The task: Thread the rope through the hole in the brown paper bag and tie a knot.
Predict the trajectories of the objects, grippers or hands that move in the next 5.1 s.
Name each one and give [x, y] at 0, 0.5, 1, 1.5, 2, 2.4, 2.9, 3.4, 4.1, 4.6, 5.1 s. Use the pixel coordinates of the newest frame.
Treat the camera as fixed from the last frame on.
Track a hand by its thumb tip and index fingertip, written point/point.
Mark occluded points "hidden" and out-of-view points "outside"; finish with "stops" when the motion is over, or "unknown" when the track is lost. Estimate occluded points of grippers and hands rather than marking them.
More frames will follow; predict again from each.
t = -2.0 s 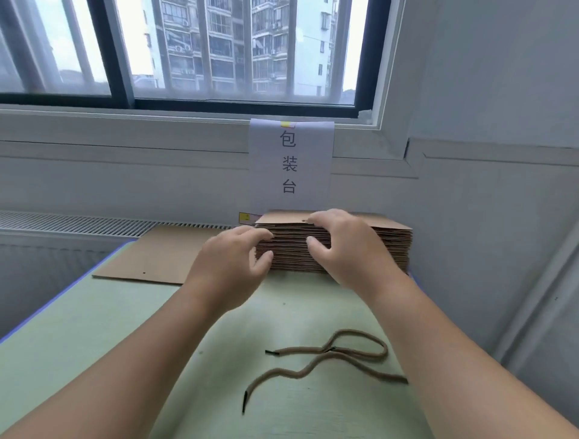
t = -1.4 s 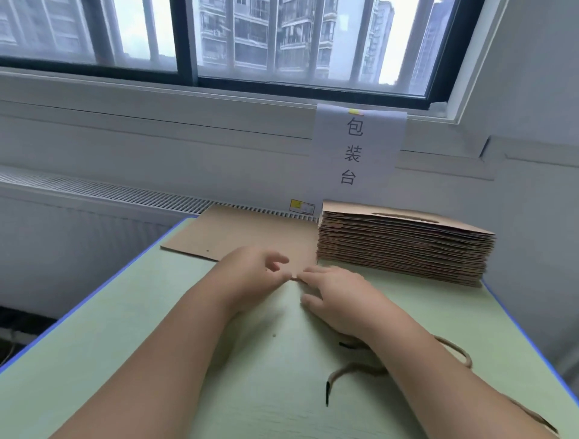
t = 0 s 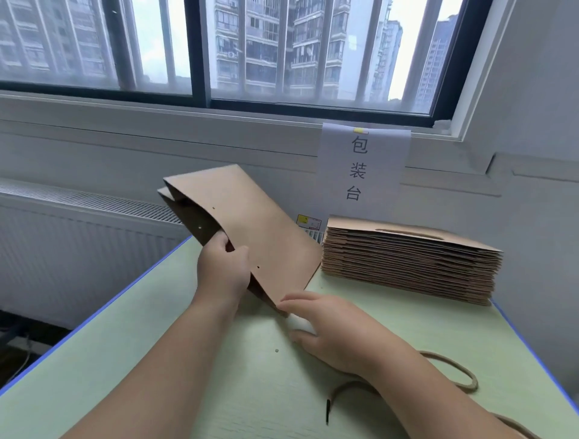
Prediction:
brown paper bag: [252, 231] [282, 198] [279, 205] [279, 192] [337, 221] [356, 221] [353, 219] [357, 222] [346, 220] [338, 219] [336, 217]
brown rope with black tips: [366, 386] [377, 393] [356, 366] [350, 340] [331, 270] [323, 301] [323, 308] [317, 318] [324, 321] [327, 317] [335, 263]
left hand: [246, 252]/[256, 237] [257, 223]/[263, 228] [262, 217]/[269, 229] [238, 207]/[247, 228] [284, 225]/[289, 237] [296, 233]/[307, 197] [299, 239]/[310, 194] [300, 240]/[329, 205] [302, 226]/[321, 230] [301, 235]/[313, 243] [317, 266]/[327, 283]
right hand: [292, 326]/[272, 302] [335, 413]/[319, 379] [327, 334]/[320, 336] [320, 297]/[314, 299] [321, 270]/[320, 273] [321, 200]/[318, 204] [316, 210]/[315, 216] [326, 212]/[321, 221] [324, 223]/[323, 227] [324, 224]/[326, 225] [334, 272]/[328, 279]

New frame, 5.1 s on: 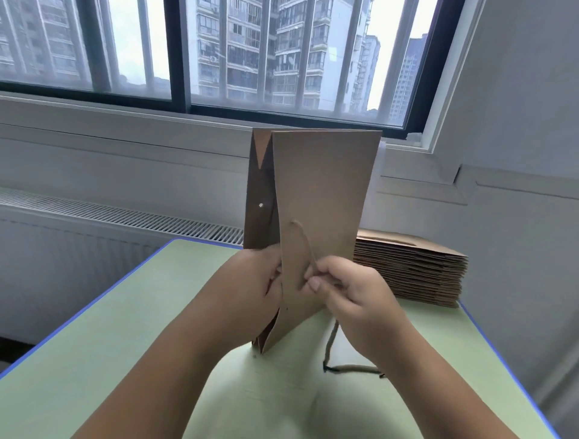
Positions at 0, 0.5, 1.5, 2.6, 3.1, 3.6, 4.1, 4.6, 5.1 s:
brown paper bag: [312, 226] [315, 224] [320, 218] [328, 220] [333, 221] [342, 222] [362, 224] [353, 223] [353, 223]
brown rope with black tips: [315, 270] [298, 286] [311, 256] [325, 255] [331, 257] [335, 258] [340, 260] [319, 257] [320, 257]
left hand: [295, 274]/[304, 290] [263, 294]/[281, 307] [266, 301]/[279, 308] [271, 303]/[296, 316] [280, 299]/[279, 313] [278, 300]/[276, 313] [285, 291]/[290, 298] [284, 267]/[300, 269] [298, 270]/[320, 271]
right hand: [312, 279]/[306, 286] [295, 324]/[302, 334] [299, 308]/[296, 314] [294, 303]/[300, 310] [289, 302]/[316, 310] [287, 299]/[327, 307] [295, 295]/[326, 304] [298, 295]/[321, 304] [294, 294]/[320, 300]

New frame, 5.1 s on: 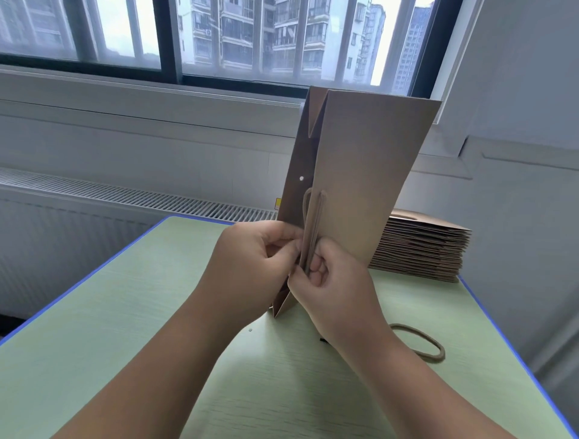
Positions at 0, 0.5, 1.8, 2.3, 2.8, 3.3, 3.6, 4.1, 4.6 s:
brown paper bag: [351, 192] [358, 195] [363, 220] [312, 214] [324, 185] [325, 191] [320, 190] [318, 192] [315, 192]
brown rope with black tips: [422, 341] [422, 341] [422, 341] [422, 341] [422, 341] [422, 341] [335, 344] [329, 340] [310, 308]
left hand: [293, 241]/[316, 242] [300, 243]/[320, 262] [261, 212]/[250, 208] [223, 194]/[244, 166] [244, 193]/[257, 185] [249, 208]/[260, 197] [253, 208]/[261, 195] [252, 208]/[260, 196] [254, 209]/[258, 170]
right hand: [289, 266]/[316, 273] [289, 261]/[313, 270] [496, 160]/[456, 182] [396, 222]/[415, 218] [407, 223]/[413, 221] [347, 272]/[349, 271] [335, 331]/[328, 335] [341, 326]/[337, 330] [308, 243]/[301, 245]

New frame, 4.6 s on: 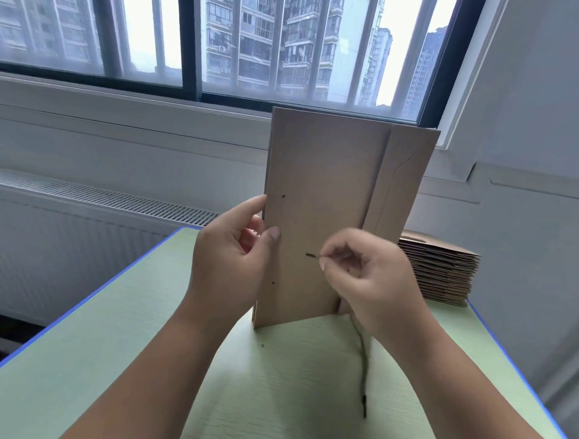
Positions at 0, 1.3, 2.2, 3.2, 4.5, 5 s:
brown rope with black tips: [360, 337] [308, 292] [319, 293] [316, 286] [303, 256] [312, 250]
left hand: [275, 228]/[283, 194] [280, 242]/[301, 193] [282, 215]/[291, 225] [289, 260]/[281, 270] [274, 264]/[282, 275] [271, 267]/[288, 274]
right hand: [324, 264]/[319, 266] [301, 206]/[298, 210] [310, 213]/[306, 214] [306, 245]/[303, 252] [295, 296]/[282, 297] [291, 298]/[286, 298]

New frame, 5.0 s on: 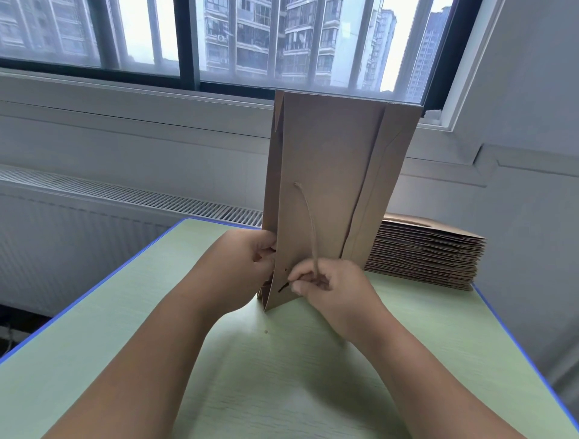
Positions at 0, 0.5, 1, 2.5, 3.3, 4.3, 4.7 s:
brown paper bag: [332, 192] [333, 192] [340, 194] [344, 194] [350, 195] [357, 196] [354, 197]
brown rope with black tips: [313, 235] [321, 231] [322, 233] [330, 230] [309, 232] [310, 229] [311, 227]
left hand: [273, 254]/[289, 260] [271, 255]/[285, 264] [273, 255]/[291, 263] [268, 262]/[290, 272] [269, 220]/[283, 219] [292, 226]/[294, 201] [292, 226]/[289, 221]
right hand: [293, 284]/[288, 284] [297, 277]/[295, 280] [298, 279]/[300, 285] [284, 261]/[319, 264] [288, 260]/[314, 264] [286, 256]/[319, 264] [291, 256]/[317, 264]

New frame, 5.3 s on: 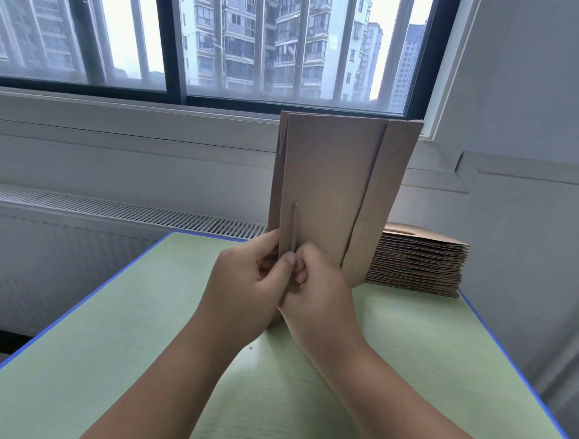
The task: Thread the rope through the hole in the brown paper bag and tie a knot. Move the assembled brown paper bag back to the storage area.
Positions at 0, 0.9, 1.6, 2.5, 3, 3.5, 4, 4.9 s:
brown paper bag: [335, 208] [335, 190] [433, 306] [423, 206] [380, 220] [375, 225] [378, 233] [378, 233]
brown rope with black tips: [295, 231] [295, 210] [434, 260] [427, 198] [381, 219] [380, 228] [377, 242] [377, 242]
left hand: [290, 258]/[303, 260] [268, 246]/[273, 262] [392, 246]/[373, 257] [369, 182]/[385, 184] [340, 213]/[355, 213] [334, 229]/[348, 223] [377, 270]/[370, 235] [380, 266]/[369, 232]
right hand: [280, 270]/[299, 280] [332, 222]/[321, 210] [496, 251]/[489, 258] [492, 206]/[495, 217] [420, 228]/[415, 226] [414, 240]/[409, 227] [379, 267]/[383, 234] [379, 269]/[386, 234]

